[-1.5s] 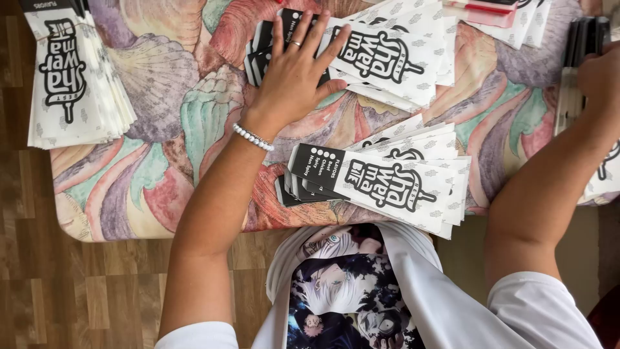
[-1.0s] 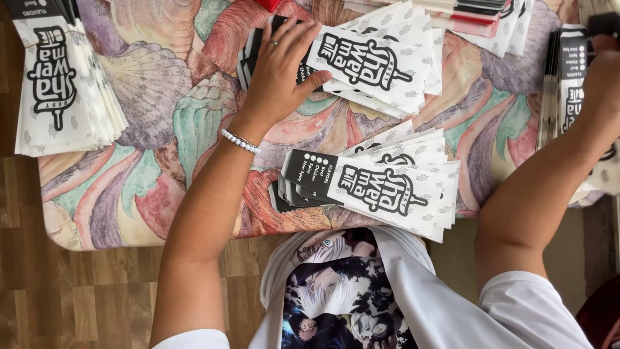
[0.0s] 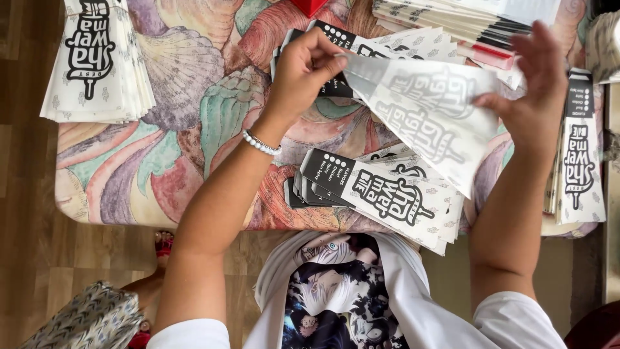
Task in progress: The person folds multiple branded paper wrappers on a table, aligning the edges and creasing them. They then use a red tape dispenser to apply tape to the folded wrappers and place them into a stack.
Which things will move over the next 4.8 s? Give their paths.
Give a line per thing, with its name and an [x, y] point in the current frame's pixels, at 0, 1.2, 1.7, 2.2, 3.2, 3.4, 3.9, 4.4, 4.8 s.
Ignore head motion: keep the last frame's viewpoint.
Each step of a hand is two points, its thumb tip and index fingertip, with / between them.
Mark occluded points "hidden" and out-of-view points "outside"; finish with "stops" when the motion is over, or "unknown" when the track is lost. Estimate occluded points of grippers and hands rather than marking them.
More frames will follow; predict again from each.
small bunch of shawarma wrappers: [426, 109] [478, 63] [461, 65] [433, 77] [435, 77] [477, 58] [409, 59] stops
small bunch of shawarma wrappers: [579, 147] [579, 147] [579, 147] [579, 147] [579, 147] [579, 147] [579, 147] [588, 130] [604, 141]
left hand: [348, 62]/[338, 59] [319, 36]/[317, 30] [338, 48]/[315, 42] [337, 56]/[313, 47] [338, 59]/[341, 33] [313, 49]/[329, 50] [303, 26]/[326, 26] [375, 87]/[384, 58] [373, 78]/[368, 66]
right hand: [476, 108]/[535, 24] [555, 55]/[568, 50] [554, 77]/[583, 36] [499, 45]/[497, 32] [494, 55]/[493, 43] [564, 32]/[562, 19] [465, 124]/[455, 69] [578, 152]/[588, 179] [604, 146]/[607, 142]

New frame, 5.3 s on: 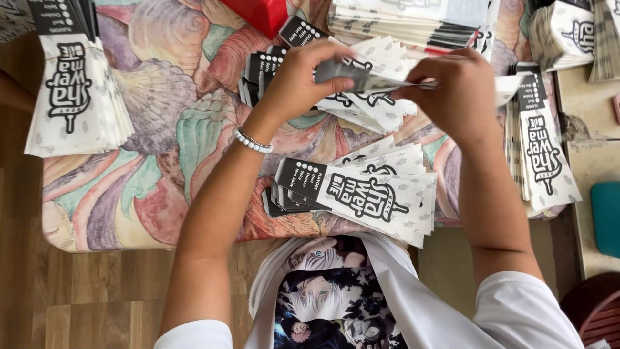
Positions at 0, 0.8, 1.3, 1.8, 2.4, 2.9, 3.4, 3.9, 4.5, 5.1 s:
stack of shawarma wrappers: [334, 87] [334, 87] [334, 87] [334, 87] [334, 87] [338, 75] [336, 76] [335, 77] [330, 80] [416, 145]
small bunch of shawarma wrappers: [412, 82] [390, 66] [410, 66] [456, 57] [492, 48] [364, 50] hidden hidden hidden hidden
left hand: [355, 84]/[355, 57] [310, 65]/[298, 51] [293, 44]/[287, 37] [276, 46]/[293, 36] [285, 57]/[299, 58] [353, 82]/[342, 37] [336, 118]/[363, 37] [327, 117]/[356, 34] [328, 118]/[347, 33] [367, 194]/[432, 76]
right hand: [388, 89]/[404, 82] [436, 58]/[445, 51] [483, 54]/[493, 48] [516, 49]/[524, 51] [560, 39]/[558, 21] [417, 106]/[391, 75] [418, 98]/[416, 61] [426, 63]/[426, 41] [390, 67]/[394, 26] [524, 81]/[527, 54]

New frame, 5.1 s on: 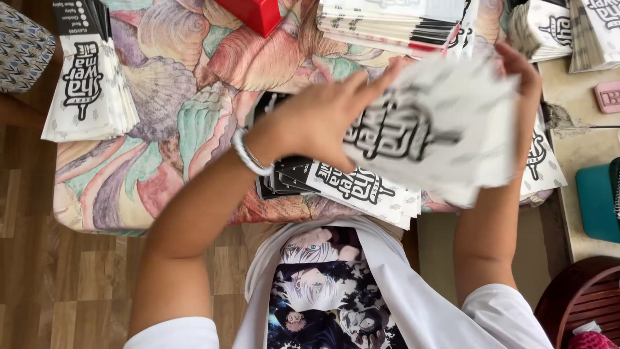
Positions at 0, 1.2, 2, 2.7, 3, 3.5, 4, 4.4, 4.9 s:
stack of shawarma wrappers: [392, 126] [345, 173] [346, 52] [348, 61] [339, 63] [334, 61] [335, 61] [338, 57] [339, 58]
left hand: [348, 173]/[399, 59] [326, 200]/[364, 136] [361, 78]/[296, 6] [364, 79]/outside [365, 62]/outside [355, 63]/outside [343, 59]/outside [353, 67]/outside [353, 79]/[305, 11]
right hand: [492, 68]/[494, 44] [367, 164]/[362, 80] [346, 80]/[362, 37] [410, 53]/[353, 18] [417, 33]/outside [405, 33]/[348, 2] [358, 66]/[356, 26] [377, 72]/[387, 47] unknown

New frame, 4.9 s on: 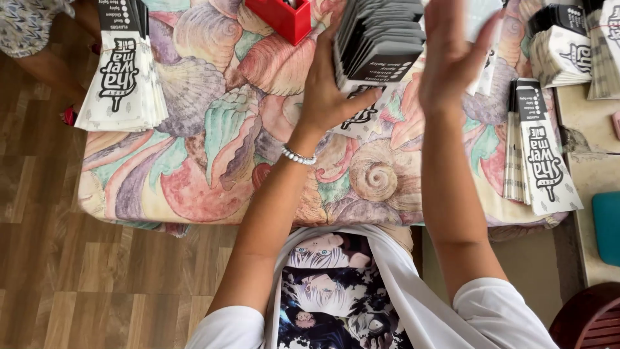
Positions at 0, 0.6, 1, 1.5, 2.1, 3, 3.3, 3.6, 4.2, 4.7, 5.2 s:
stack of shawarma wrappers: [370, 70] [372, 74] [363, 68] [378, 67] [351, 98] [339, 116] [335, 116] [333, 114] [333, 116] stops
left hand: [381, 90]/[341, 25] [380, 86]/[339, 15] [378, 78]/[343, 23] [374, 83]/[358, 48] [351, 93]/[347, 86] [334, 117]/[332, 96] [329, 108]/[325, 94] [329, 108]/[325, 90] [330, 110]/[326, 95] stops

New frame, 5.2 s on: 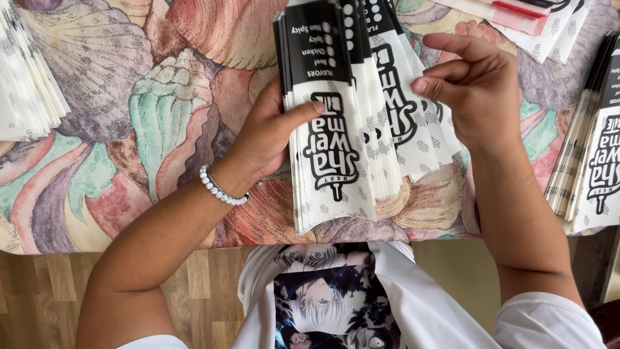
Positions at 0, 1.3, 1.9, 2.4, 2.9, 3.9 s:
right hand: [413, 86]/[425, 43] [391, 104]/[402, 57] [401, 99]/[414, 44] [426, 60]/[475, 7] [412, 92]/[431, 45] [412, 77]/[455, 23]

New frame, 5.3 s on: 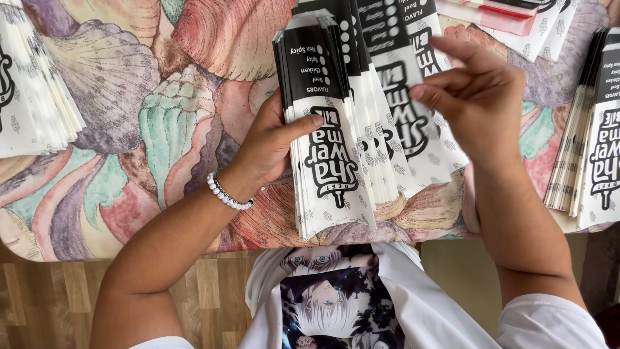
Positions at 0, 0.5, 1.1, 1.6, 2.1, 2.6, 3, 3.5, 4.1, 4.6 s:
right hand: [411, 90]/[431, 43] [413, 86]/[432, 44] [383, 119]/[393, 77] [400, 111]/[411, 91] [405, 104]/[427, 45] [389, 119]/[406, 58] [387, 119]/[404, 75] [396, 110]/[421, 50] [416, 92]/[442, 43] [397, 100]/[419, 55]

